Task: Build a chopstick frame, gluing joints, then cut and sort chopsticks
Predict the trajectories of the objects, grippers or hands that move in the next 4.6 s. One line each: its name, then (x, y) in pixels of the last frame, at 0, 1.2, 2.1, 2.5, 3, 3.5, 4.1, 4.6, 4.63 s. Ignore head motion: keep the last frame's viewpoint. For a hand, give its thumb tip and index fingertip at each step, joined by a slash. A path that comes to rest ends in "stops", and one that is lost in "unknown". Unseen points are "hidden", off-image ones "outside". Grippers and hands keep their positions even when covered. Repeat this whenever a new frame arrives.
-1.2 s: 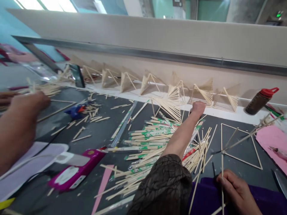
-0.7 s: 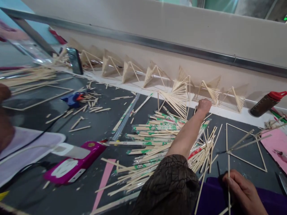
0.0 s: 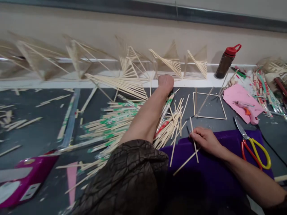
wooden chopstick: (194, 140) (197, 144) (182, 125) (169, 84) (171, 79) stops
right hand: (191, 135)/(194, 142) (193, 140)/(197, 147) (192, 140)/(192, 150) (186, 146)/(189, 153) stops

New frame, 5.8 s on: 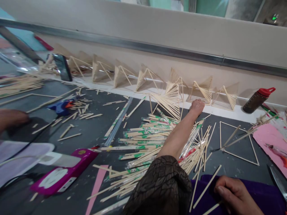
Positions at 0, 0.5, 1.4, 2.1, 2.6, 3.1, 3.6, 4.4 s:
scissors with red and yellow handles: (279, 182) (279, 182) (279, 182) (279, 182) (279, 182) (279, 182) outside (258, 182)
wooden chopstick: (204, 104) (204, 104) (202, 97) outside outside outside (245, 207) (242, 183)
left hand: (200, 105)/(200, 105) (200, 105)/(200, 105) (204, 94)/(204, 94) outside outside outside (265, 199)/(263, 195) (256, 185)/(246, 175)
right hand: (217, 187)/(221, 201) (217, 188)/(220, 201) (220, 191)/(218, 196) outside outside outside outside (264, 208)/(258, 173)

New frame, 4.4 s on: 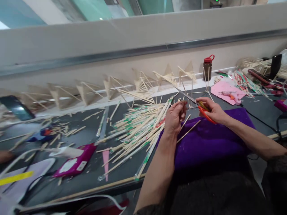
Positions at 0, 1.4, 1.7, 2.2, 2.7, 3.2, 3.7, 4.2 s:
scissors with red and yellow handles: (202, 109) (200, 117) (200, 118) (200, 117) stops
left hand: (186, 102)/(187, 104) (189, 111)/(187, 112) (189, 110)/(188, 114) (192, 111)/(189, 112) (192, 109)/(189, 111) (193, 111)/(192, 112) (192, 111)/(191, 113) (195, 110)/(191, 112)
right hand: (200, 114)/(196, 101) (199, 126)/(192, 108) (199, 125)/(192, 112) (200, 122)/(193, 111) (198, 125)/(192, 109) (198, 127)/(193, 110) (200, 121)/(195, 113) (201, 119)/(196, 111)

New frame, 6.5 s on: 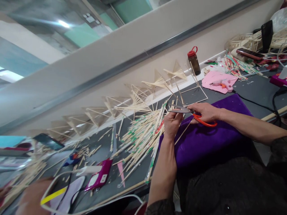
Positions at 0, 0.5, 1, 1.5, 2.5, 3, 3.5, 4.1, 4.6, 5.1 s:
right hand: (192, 123)/(187, 112) (193, 117)/(188, 113) (192, 121)/(186, 110) (191, 124)/(186, 111) (194, 117)/(188, 111) (191, 123)/(186, 110) (193, 119)/(188, 112) (192, 119)/(188, 110) (191, 124)/(186, 111) (193, 121)/(187, 111)

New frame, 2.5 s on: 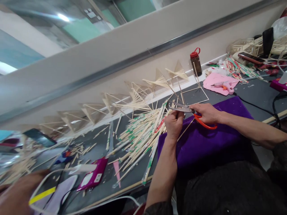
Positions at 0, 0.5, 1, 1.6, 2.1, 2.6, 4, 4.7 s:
right hand: (194, 118)/(188, 111) (191, 123)/(187, 110) (194, 120)/(189, 113) (193, 119)/(189, 110) (192, 124)/(187, 111) (193, 121)/(188, 112) (192, 123)/(187, 110) (195, 119)/(189, 110)

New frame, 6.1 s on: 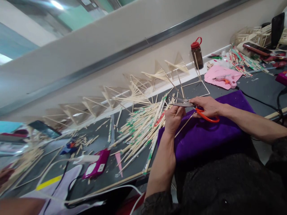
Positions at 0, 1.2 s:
right hand: (193, 116)/(188, 105) (197, 112)/(190, 104)

